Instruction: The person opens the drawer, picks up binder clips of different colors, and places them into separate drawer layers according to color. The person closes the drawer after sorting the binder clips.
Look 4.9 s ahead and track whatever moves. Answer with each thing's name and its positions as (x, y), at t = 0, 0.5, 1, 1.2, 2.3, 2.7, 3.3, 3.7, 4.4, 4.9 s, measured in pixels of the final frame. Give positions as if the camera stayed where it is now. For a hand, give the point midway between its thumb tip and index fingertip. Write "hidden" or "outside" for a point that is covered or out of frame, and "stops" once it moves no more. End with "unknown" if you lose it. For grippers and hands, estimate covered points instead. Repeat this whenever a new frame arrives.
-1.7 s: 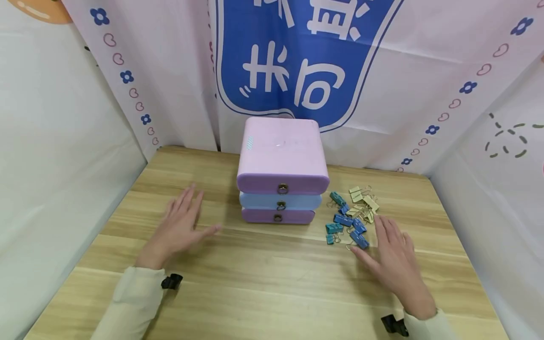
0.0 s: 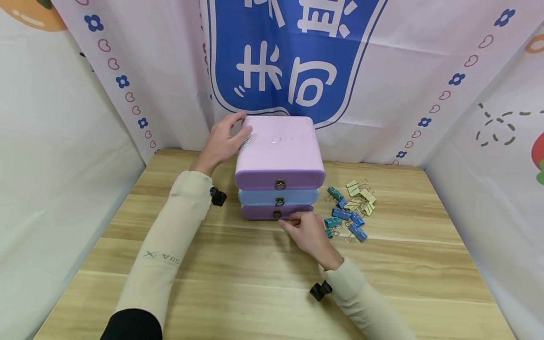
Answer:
purple bottom drawer: (276, 212) (277, 213) (278, 213) (278, 214) (279, 215) (279, 219) (281, 226) stops
right hand: (274, 222) (271, 225) (272, 223) (271, 222) (272, 222) (273, 229) (276, 241) (277, 247) (278, 250) (296, 249)

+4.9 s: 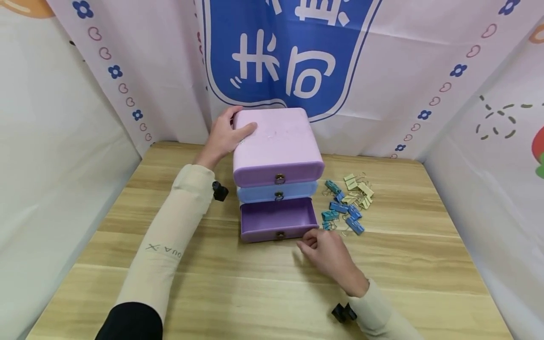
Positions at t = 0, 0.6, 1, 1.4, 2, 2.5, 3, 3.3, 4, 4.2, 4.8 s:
small teal binder clip: (326, 226) (326, 226) (326, 226) (323, 228) (323, 228) (324, 229) (324, 219) (316, 214) (296, 220) hidden hidden
right hand: (293, 244) (319, 230) (322, 231) (319, 224) (316, 224) (317, 225) (316, 216) (309, 214) (288, 214) (286, 214) (301, 206)

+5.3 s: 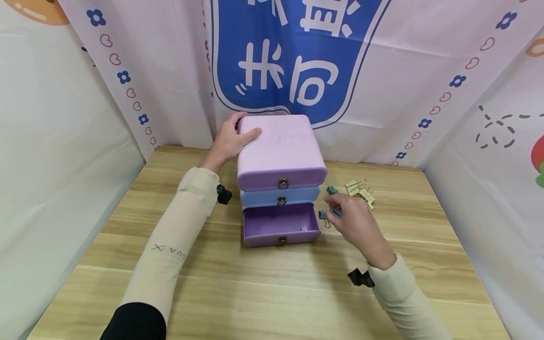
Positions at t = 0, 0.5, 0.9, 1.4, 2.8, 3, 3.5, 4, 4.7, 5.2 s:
teal binder clip: (324, 214) (324, 214) (324, 214) (326, 215) (326, 214) (326, 212) (321, 211) (307, 216) (287, 223) (285, 229)
right hand: (316, 207) (321, 213) (322, 216) (320, 217) (322, 210) (321, 207) (315, 206) (300, 211) (282, 218) (278, 218)

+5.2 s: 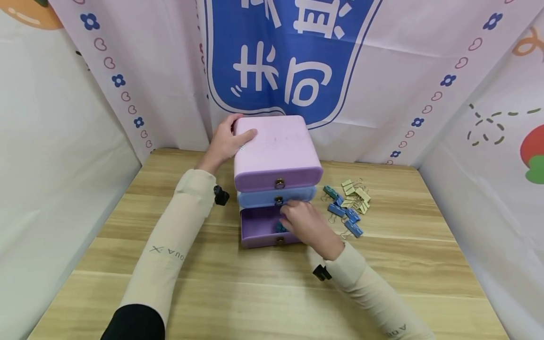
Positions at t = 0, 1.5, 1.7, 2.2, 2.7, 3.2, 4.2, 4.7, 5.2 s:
right hand: (275, 218) (305, 210) (312, 206) (317, 200) (318, 193) (319, 190) (323, 185) (320, 182) (318, 183)

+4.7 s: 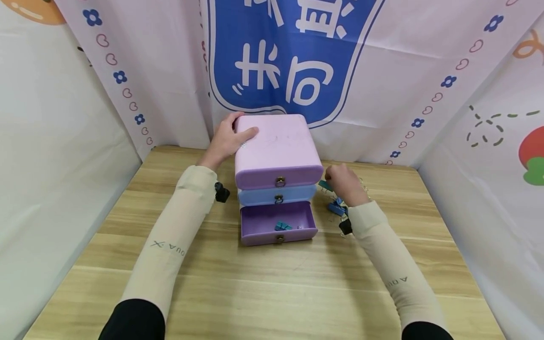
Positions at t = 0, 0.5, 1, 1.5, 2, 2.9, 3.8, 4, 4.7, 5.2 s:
teal binder clip: (326, 186) (325, 188) (324, 196) (322, 203) (310, 208) (274, 216) (260, 219) (259, 223) stops
right hand: (320, 181) (319, 182) (318, 192) (316, 203) (305, 208) (267, 214) (256, 216) (254, 216) (268, 216) (279, 229)

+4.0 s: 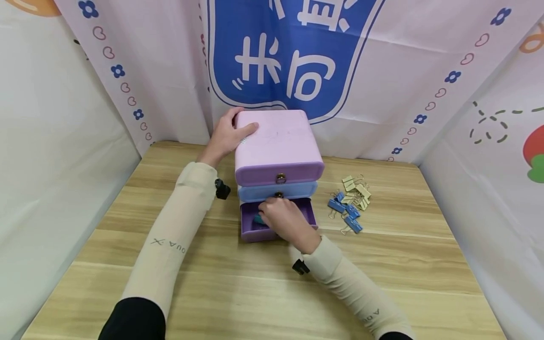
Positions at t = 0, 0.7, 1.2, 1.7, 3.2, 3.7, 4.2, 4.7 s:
purple bottom drawer: (279, 224) (279, 224) (279, 224) (279, 224) (277, 220) (276, 213) (276, 208) (275, 206)
right hand: (255, 213) (269, 214) (280, 227) (279, 241) (272, 231) (271, 220) (270, 214) (269, 210)

